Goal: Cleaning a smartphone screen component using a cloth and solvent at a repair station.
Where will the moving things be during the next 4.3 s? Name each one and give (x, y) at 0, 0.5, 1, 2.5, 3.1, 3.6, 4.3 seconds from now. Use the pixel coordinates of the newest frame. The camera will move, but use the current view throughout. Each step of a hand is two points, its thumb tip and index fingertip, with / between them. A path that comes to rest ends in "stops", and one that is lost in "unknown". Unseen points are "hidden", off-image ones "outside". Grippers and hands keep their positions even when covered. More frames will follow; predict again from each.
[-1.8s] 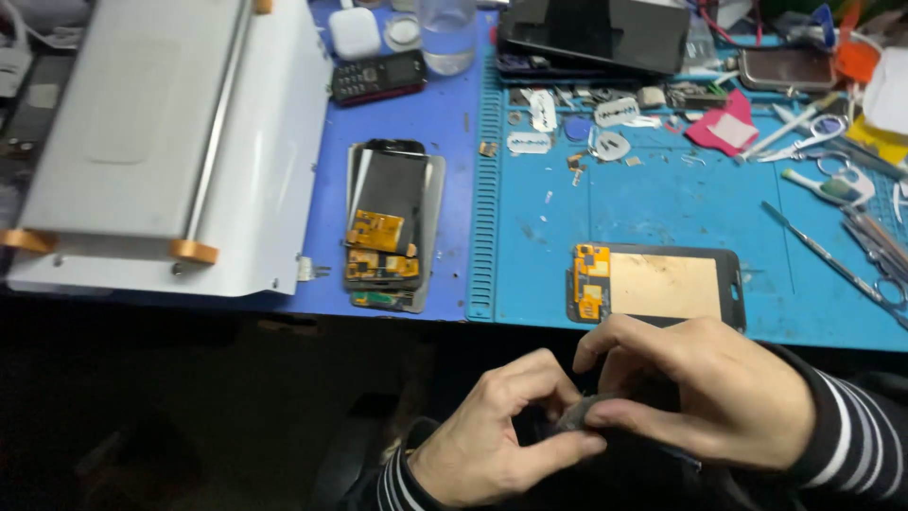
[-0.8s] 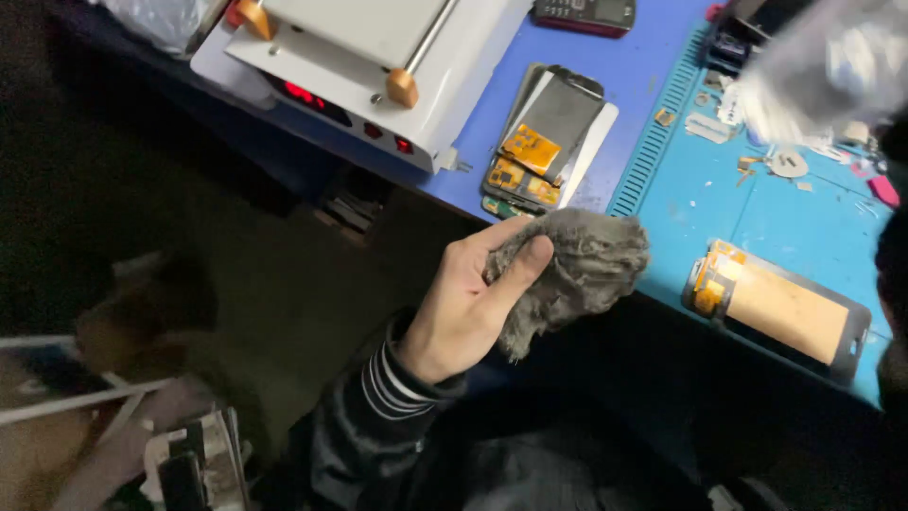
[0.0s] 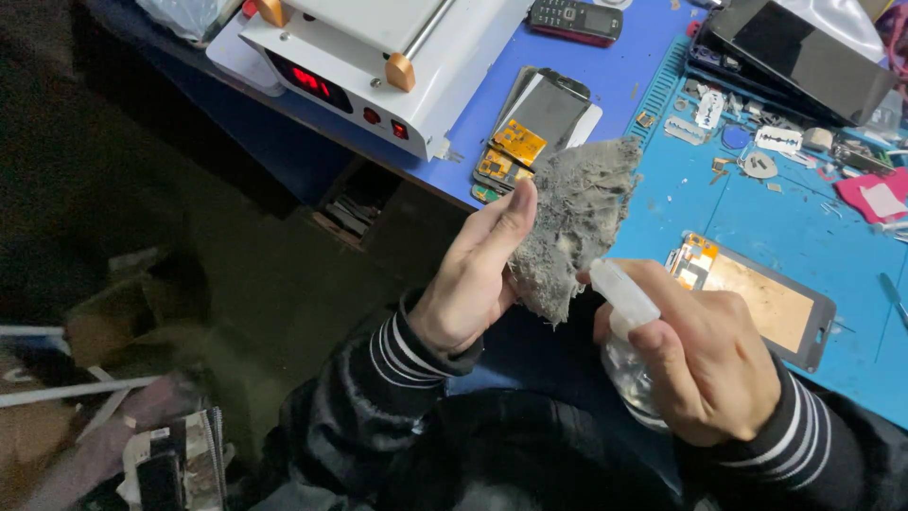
grey cleaning cloth: (575, 224) (593, 265) (568, 307) (851, 478) (854, 373) (828, 365) (825, 353)
clear spray bottle: (631, 348) (802, 104) outside hidden hidden hidden hidden
left hand: (528, 188)/(557, 216) (562, 234)/(585, 250) (578, 268)/(585, 273) (832, 470)/(793, 452) (768, 364)/(756, 279) stops
right hand: (647, 330)/(594, 299) outside outside (823, 491)/(822, 476) (903, 411)/(841, 366) (879, 392)/(826, 362) (866, 370)/(817, 358)

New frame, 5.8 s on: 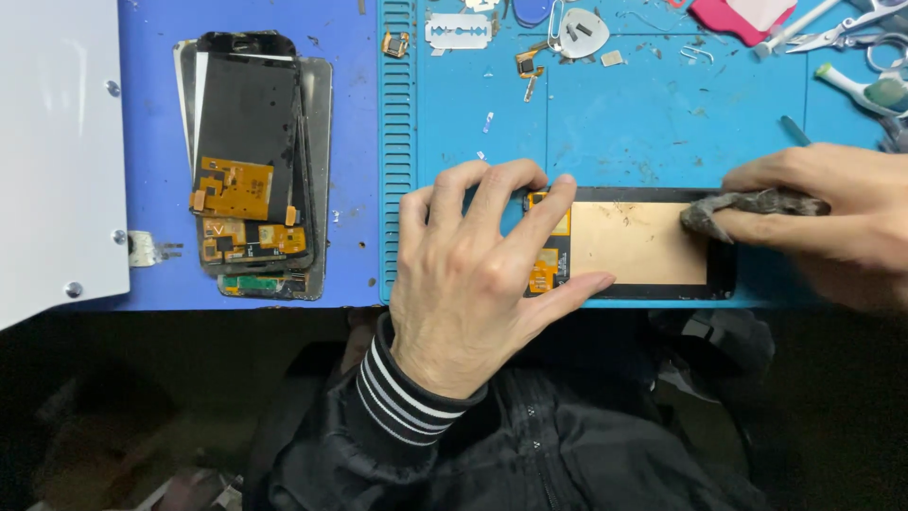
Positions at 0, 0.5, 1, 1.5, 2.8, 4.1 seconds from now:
grey cleaning cloth: (726, 212) (722, 215) (723, 213) (722, 214) (699, 211) (660, 218)
right hand: (767, 228)/(706, 216) (770, 231)/(698, 209) (769, 224)/(701, 208) (757, 230)/(696, 212) (746, 235)/(691, 210) (704, 227)/(659, 222)

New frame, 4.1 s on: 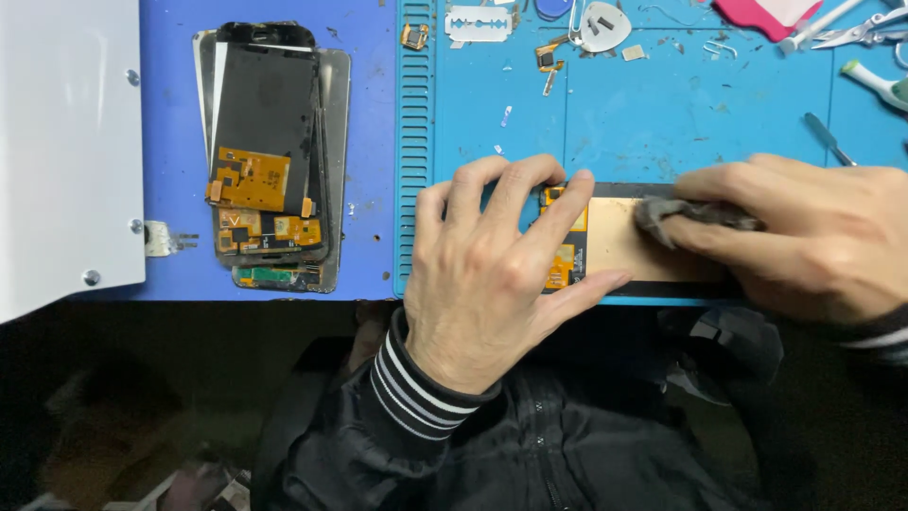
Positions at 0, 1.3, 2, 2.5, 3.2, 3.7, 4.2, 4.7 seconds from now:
grey cleaning cloth: (675, 216) (704, 221) (667, 227) (706, 243) (699, 255) (665, 265) (694, 276) (742, 280)
left hand: (630, 274)/(583, 181) (630, 272)/(581, 182) (637, 278)/(587, 180) (641, 289)/(585, 182) (640, 287)/(581, 180) (648, 295)/(588, 182) stops
right hand: (720, 226)/(673, 220) (754, 244)/(690, 222) (738, 258)/(673, 229) (746, 266)/(690, 242) (755, 282)/(697, 259) (731, 282)/(673, 268) (739, 299)/(690, 276) (772, 320)/(718, 289)

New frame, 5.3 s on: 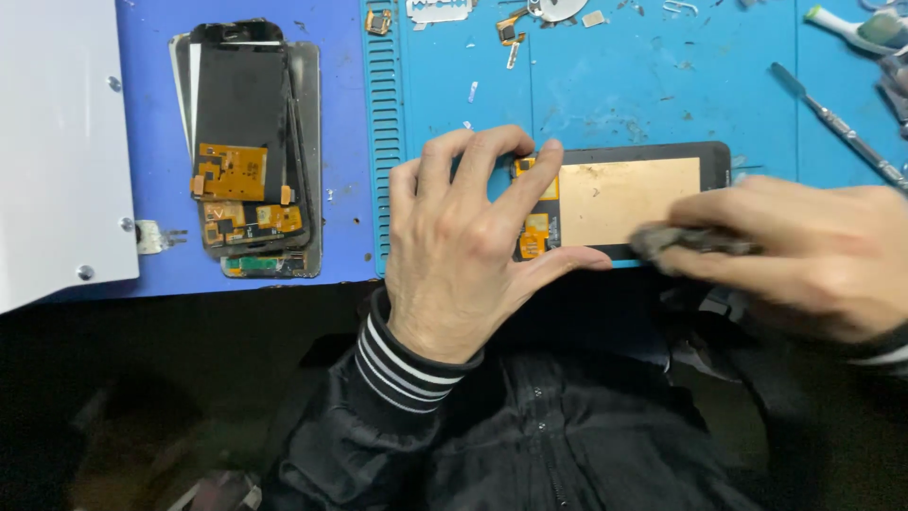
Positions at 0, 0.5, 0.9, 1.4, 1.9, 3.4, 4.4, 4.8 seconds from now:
grey cleaning cloth: (672, 240) (719, 238) (661, 233) (673, 229) (665, 249) (703, 243) (641, 251) (697, 251)
right hand: (712, 266)/(662, 249) (730, 259)/(696, 230) (732, 262)/(668, 238) (721, 257)/(672, 234) (724, 275)/(677, 256) (746, 281)/(679, 250) (700, 268)/(650, 250) (733, 278)/(680, 257)

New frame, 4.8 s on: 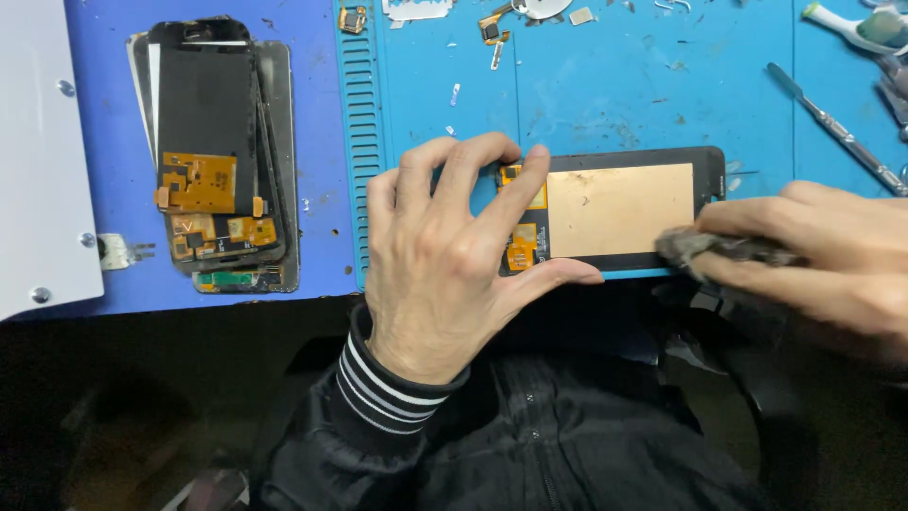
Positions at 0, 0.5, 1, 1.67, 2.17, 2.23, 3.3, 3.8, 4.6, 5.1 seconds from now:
grey cleaning cloth: (698, 250) (826, 281) (564, 409) (394, 353) (202, 334) (204, 325) (289, 252) (343, 359) (552, 346) (612, 349)
clear spray bottle: hidden hidden outside outside (401, 262) (430, 399) (469, 324) hidden hidden hidden
left hand: (608, 269)/(539, 159) (609, 265)/(537, 132) (601, 470)/(570, 404) (361, 330)/(365, 330) (57, 328)/(128, 236) (55, 342)/(135, 199) (206, 266)/(256, 206) (265, 335)/(345, 258) (544, 327)/(487, 214) (622, 285)/(606, 243)
right hand: (735, 277)/(680, 255) (794, 317)/(795, 290) (608, 418)/(598, 382) outside unknown

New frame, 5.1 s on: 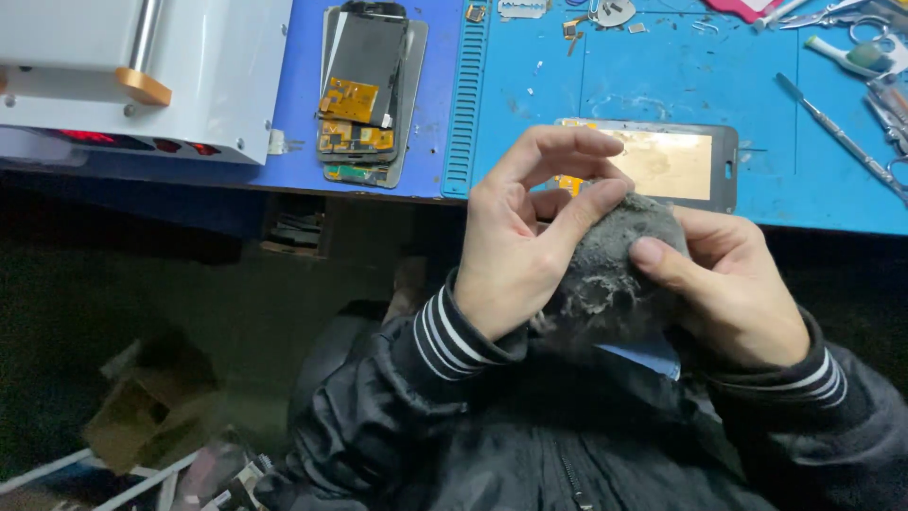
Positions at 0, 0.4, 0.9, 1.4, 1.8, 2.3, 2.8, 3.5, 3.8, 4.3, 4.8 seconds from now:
grey cleaning cloth: (613, 270) (689, 297) (709, 329) (721, 230) (719, 245) (698, 245) (695, 239) (737, 236) (745, 238) (726, 238) (699, 235)
left hand: (623, 184)/(615, 157) (644, 287)/(707, 270) (684, 326)/(676, 304) (624, 199)/(613, 124) (623, 221)/(612, 96) (621, 214)/(611, 110) (621, 215)/(612, 111) (620, 213)/(613, 109) stops
right hand: (643, 249)/(618, 235) (739, 290)/(699, 296) (724, 348)/(688, 339) (742, 244)/(726, 220) (752, 262)/(732, 226) (741, 260)/(717, 218) (728, 256)/(721, 241) (738, 245)/(744, 235) (738, 250)/(747, 243) (739, 251)/(734, 228) (732, 249)/(718, 215)

